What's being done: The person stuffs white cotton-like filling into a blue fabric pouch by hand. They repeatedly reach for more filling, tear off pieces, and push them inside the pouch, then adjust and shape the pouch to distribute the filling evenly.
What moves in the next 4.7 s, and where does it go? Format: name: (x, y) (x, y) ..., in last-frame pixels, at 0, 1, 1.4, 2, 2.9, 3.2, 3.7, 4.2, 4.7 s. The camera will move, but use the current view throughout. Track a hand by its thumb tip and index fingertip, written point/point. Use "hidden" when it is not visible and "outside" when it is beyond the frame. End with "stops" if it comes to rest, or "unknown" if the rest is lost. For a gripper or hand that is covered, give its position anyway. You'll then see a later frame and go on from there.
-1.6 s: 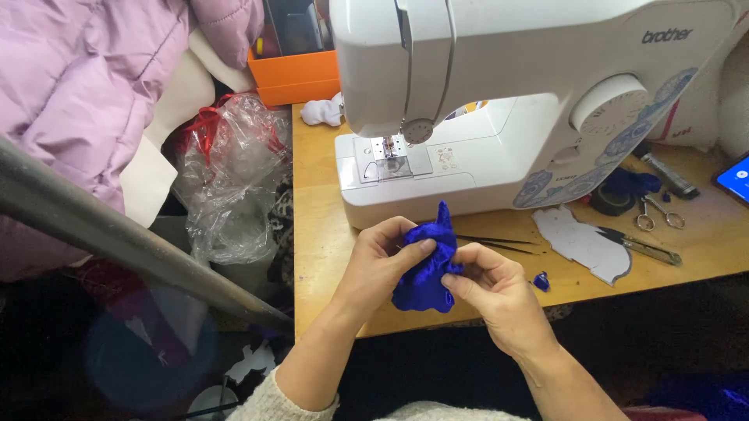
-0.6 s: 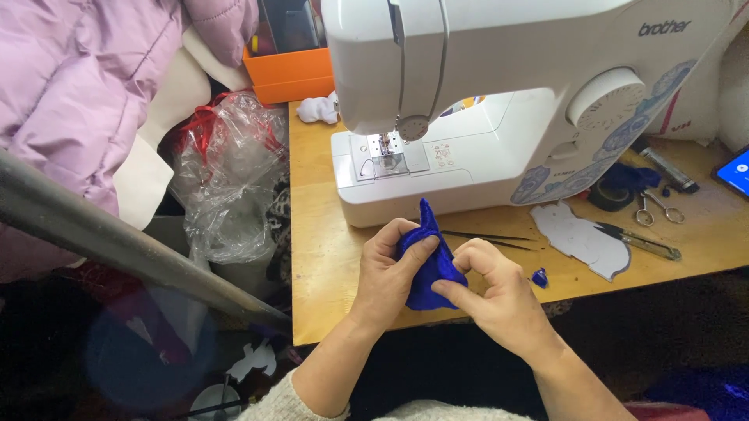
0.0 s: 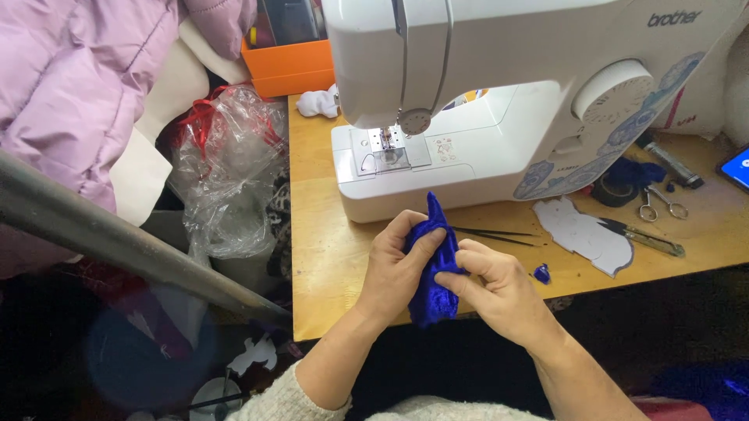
blue velvet fabric pouch: (434, 269) (433, 269) (441, 276) (450, 247) (459, 271) (458, 250) (464, 266) (444, 258) (441, 246)
left hand: (439, 232)/(436, 237) (457, 229)/(442, 242) (468, 232)/(455, 246) (442, 223)/(436, 229) (471, 265)/(476, 263) (468, 250)/(466, 234) (455, 240)/(482, 256) (406, 231)/(438, 228) (402, 246)/(401, 242)
right hand: (438, 278)/(450, 294) (422, 310)/(426, 303) (429, 332)/(424, 316) (435, 291)/(422, 270) (439, 326)/(453, 343) (472, 261)/(418, 278) (443, 302)/(452, 343) (431, 284)/(443, 339) (484, 250)/(471, 244)

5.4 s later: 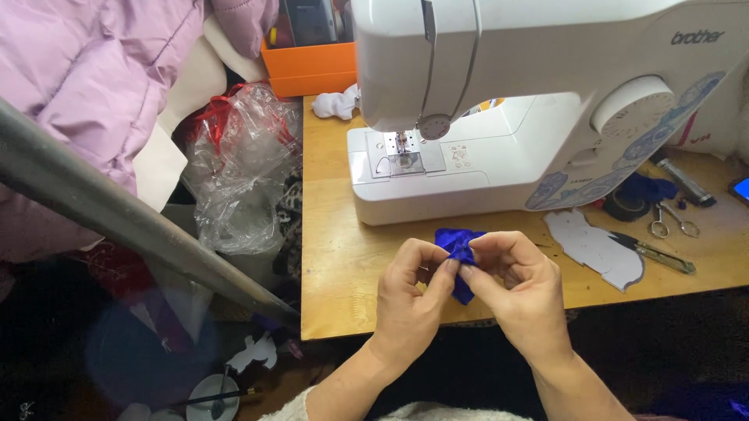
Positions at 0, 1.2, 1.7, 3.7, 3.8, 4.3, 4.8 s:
blue velvet fabric pouch: (460, 255) (430, 261) (426, 261) (440, 249) (449, 242) (477, 222) (472, 222)
clump of white cotton filling: hidden hidden hidden hidden (324, 325) (495, 278) (468, 287)
left hand: (452, 261)/(449, 267) (260, 233)/(267, 200) (271, 231)/(266, 240) unknown
right hand: (460, 269)/(469, 248) (466, 251)/(458, 243) (463, 252)/(457, 242) (469, 240)/(467, 237) (477, 245)/(473, 241) (484, 261)/(490, 250) (472, 274)/(468, 258)

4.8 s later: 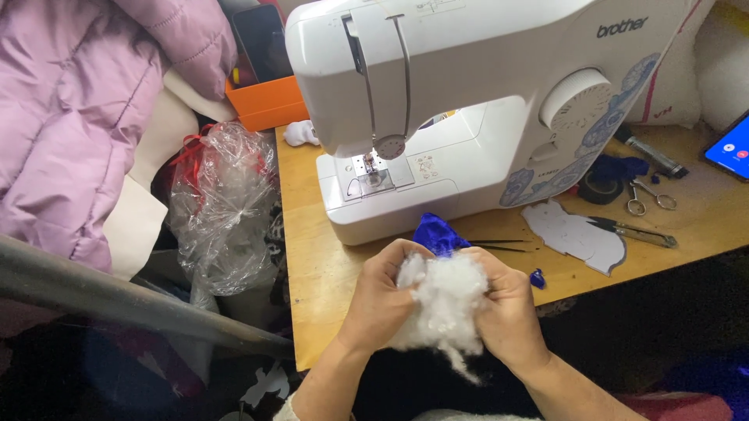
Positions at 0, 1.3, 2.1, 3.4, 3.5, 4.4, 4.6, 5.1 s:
blue velvet fabric pouch: (439, 235) (451, 225) (446, 228) (433, 230) (451, 221) (430, 227) (434, 232) (424, 237)
clump of white cotton filling: (444, 299) (446, 282) (447, 292) (433, 293) (431, 278) (438, 293) (428, 296) (435, 303)
left hand: (428, 290)/(434, 264) (437, 264)/(425, 242) (449, 268)/(431, 253) (425, 255)/(416, 231) (427, 275)/(417, 232) (426, 282)/(428, 273) (432, 282)/(408, 277) (413, 269)/(416, 271)
right hand: (445, 287)/(439, 272) (456, 270)/(463, 252) (460, 269)/(454, 263) (447, 267)/(437, 269) (462, 259)/(452, 257) (445, 277)/(455, 270) (435, 285)/(450, 273) (445, 283)/(447, 284)

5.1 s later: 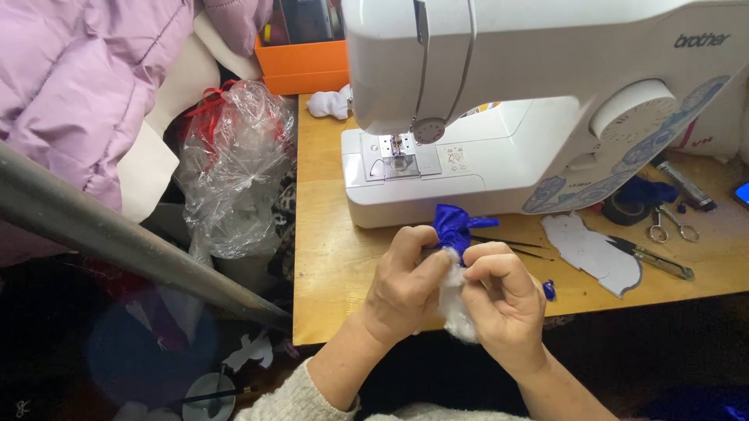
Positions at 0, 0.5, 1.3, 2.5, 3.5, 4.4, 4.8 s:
blue velvet fabric pouch: (453, 228) (463, 219) (446, 234) (457, 217) (430, 223) (413, 226) (431, 215)
clump of white cotton filling: (455, 297) (452, 287) (430, 299) (436, 278) (429, 289) (408, 296) (413, 281)
left hand: (436, 259)/(440, 262) (421, 266)/(438, 240) (437, 258)/(413, 251) (440, 283)/(446, 242) (420, 263)/(422, 259) (394, 257)/(394, 240) (408, 338)/(395, 237)
right hand: (467, 278)/(471, 280) (472, 260)/(478, 265) (444, 283)/(440, 271) (454, 253)/(454, 241) (443, 265)/(448, 263) (436, 265)/(418, 250) (459, 248)/(441, 234)

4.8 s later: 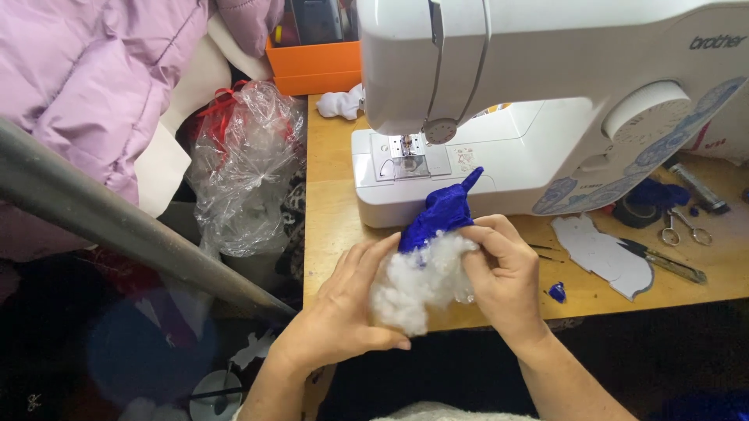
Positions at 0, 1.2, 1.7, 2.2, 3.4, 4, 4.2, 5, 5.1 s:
blue velvet fabric pouch: (440, 215) (424, 214) (441, 213) (441, 214) (434, 225) (441, 218) (435, 222) (450, 212) (446, 214)
clump of white cotton filling: (421, 281) (420, 273) (431, 271) (429, 272) (434, 300) (432, 290) (423, 291) (435, 266) (432, 265)
left hand: (417, 338)/(403, 237) (429, 258)/(422, 252) (428, 263)/(414, 244) (418, 257)/(424, 240) (422, 268)/(416, 264) (432, 263)/(426, 241) (413, 270)/(412, 252) (422, 263)/(431, 256) (433, 257)/(433, 254)
right hand: (468, 248)/(450, 234) (431, 266)/(432, 261) (436, 276)/(452, 247) (446, 260)/(431, 248) (444, 269)/(452, 272) (456, 272)/(464, 262) (452, 281)/(455, 271) (453, 266)/(460, 258) (451, 269)/(456, 262)

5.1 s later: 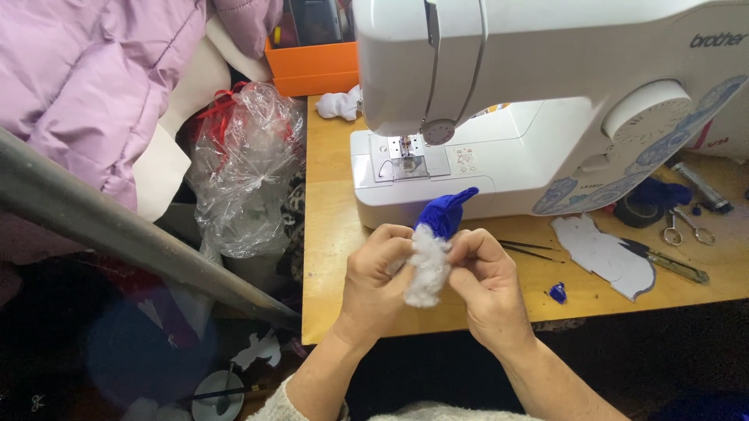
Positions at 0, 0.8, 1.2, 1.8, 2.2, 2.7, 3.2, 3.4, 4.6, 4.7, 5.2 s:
blue velvet fabric pouch: (441, 215) (438, 221) (439, 223) (429, 219) (433, 222) (428, 232) (428, 234) (428, 229) (426, 235) (422, 239) (429, 273)
clump of white cotton filling: (427, 267) (444, 285) (431, 271) (422, 264) (439, 269) (426, 274) (416, 273) (420, 279) (427, 278) (422, 288) (384, 261)
left hand: (428, 258)/(428, 256) (418, 290)/(435, 262) (420, 280)/(432, 257) (418, 267)/(395, 239) (419, 271)/(429, 262) (417, 275)/(412, 283) (411, 271)/(416, 245) (432, 291)/(434, 270) (417, 273)/(407, 277) (426, 281)/(402, 285) (410, 269)/(419, 260)
right hand: (447, 270)/(451, 263) (455, 271)/(470, 266) (451, 274)/(464, 273) (452, 272)/(462, 265) (450, 279)/(460, 275) (441, 287)/(452, 293) (440, 281)/(452, 281) (450, 271)/(461, 273) (439, 282)/(448, 287) (436, 290)/(439, 296) (451, 262)/(457, 237)

